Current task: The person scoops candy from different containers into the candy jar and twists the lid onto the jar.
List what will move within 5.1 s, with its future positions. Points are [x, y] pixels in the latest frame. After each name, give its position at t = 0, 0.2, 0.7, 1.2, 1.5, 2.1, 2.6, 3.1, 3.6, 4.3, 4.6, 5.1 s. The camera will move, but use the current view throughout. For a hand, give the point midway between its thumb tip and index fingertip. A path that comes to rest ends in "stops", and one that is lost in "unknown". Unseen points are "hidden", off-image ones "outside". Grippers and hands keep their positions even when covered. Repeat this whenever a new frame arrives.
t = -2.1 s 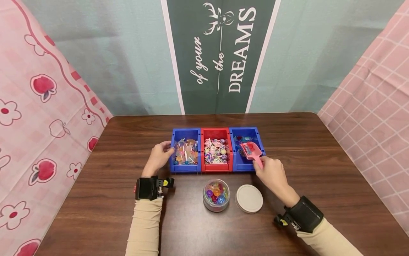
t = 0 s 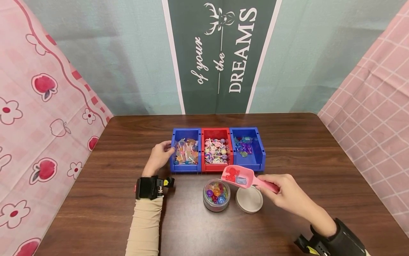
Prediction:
pink plastic scoop: [244, 178] [241, 184] [239, 191] [240, 191] [240, 189] [240, 189] [240, 190] [243, 188] [253, 173] [255, 164] [253, 163] [249, 162]
right hand: [262, 188] [259, 193] [255, 197] [256, 196] [254, 194] [255, 195] [256, 196] [259, 194] [268, 181] [268, 171] [267, 169] [263, 166]

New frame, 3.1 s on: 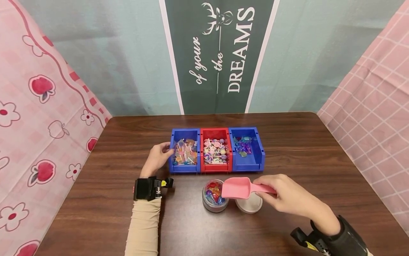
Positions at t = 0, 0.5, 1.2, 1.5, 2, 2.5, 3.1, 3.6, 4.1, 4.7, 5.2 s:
pink plastic scoop: [242, 188] [252, 173] [254, 164] [252, 163] [248, 162] [247, 161] [248, 156] [246, 151] [246, 152] stops
right hand: [258, 195] [267, 182] [268, 171] [266, 169] [263, 166] [261, 165] [260, 165] [254, 164] stops

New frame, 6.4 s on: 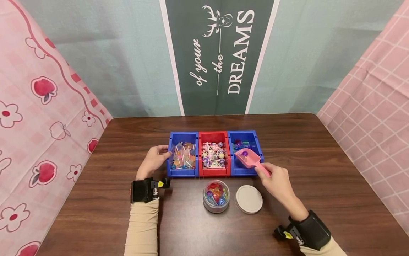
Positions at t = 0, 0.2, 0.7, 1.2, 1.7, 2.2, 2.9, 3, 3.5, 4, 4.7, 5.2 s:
pink plastic scoop: [251, 160] [252, 161] [251, 173] [243, 184] [238, 191] [237, 189] [240, 185] [240, 185] [242, 186] [247, 181] [256, 167] [250, 162]
right hand: [263, 170] [266, 171] [267, 183] [261, 192] [254, 196] [253, 196] [254, 191] [254, 191] [256, 191] [261, 187] [270, 169] [264, 165]

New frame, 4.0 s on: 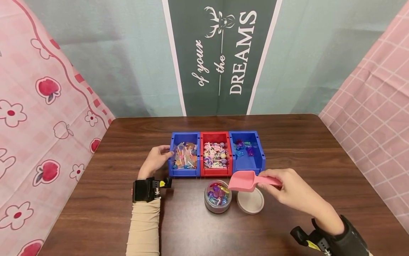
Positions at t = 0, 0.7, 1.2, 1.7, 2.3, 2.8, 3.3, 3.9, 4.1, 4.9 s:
pink plastic scoop: [249, 181] [258, 167] [252, 162] [248, 162] [247, 159] [246, 157] [245, 154] [244, 153] [244, 152] [247, 155]
right hand: [263, 187] [272, 170] [266, 166] [262, 166] [259, 165] [257, 166] [253, 166] [254, 164] [254, 164] [258, 164]

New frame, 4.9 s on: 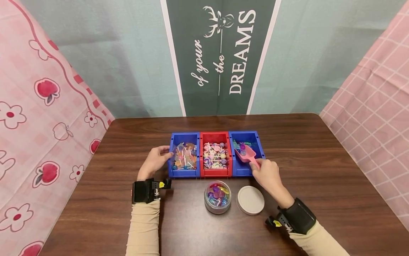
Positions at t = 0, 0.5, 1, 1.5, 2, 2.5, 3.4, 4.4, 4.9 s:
pink plastic scoop: [247, 155] [248, 154] [249, 155] [252, 156] [256, 156] [254, 164] [242, 192] stops
right hand: [258, 164] [259, 164] [260, 164] [263, 166] [269, 167] [269, 177] [259, 200] [258, 198] [260, 196]

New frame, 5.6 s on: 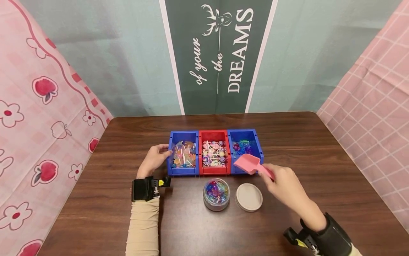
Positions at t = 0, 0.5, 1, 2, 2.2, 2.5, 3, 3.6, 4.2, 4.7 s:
pink plastic scoop: [251, 165] [248, 161] [246, 159] [242, 150] [242, 149] [242, 149] [242, 149] [244, 150] [245, 151] [250, 153]
right hand: [266, 173] [260, 167] [257, 165] [250, 161] [249, 161] [251, 162] [251, 162] [254, 160] [254, 161] [262, 165]

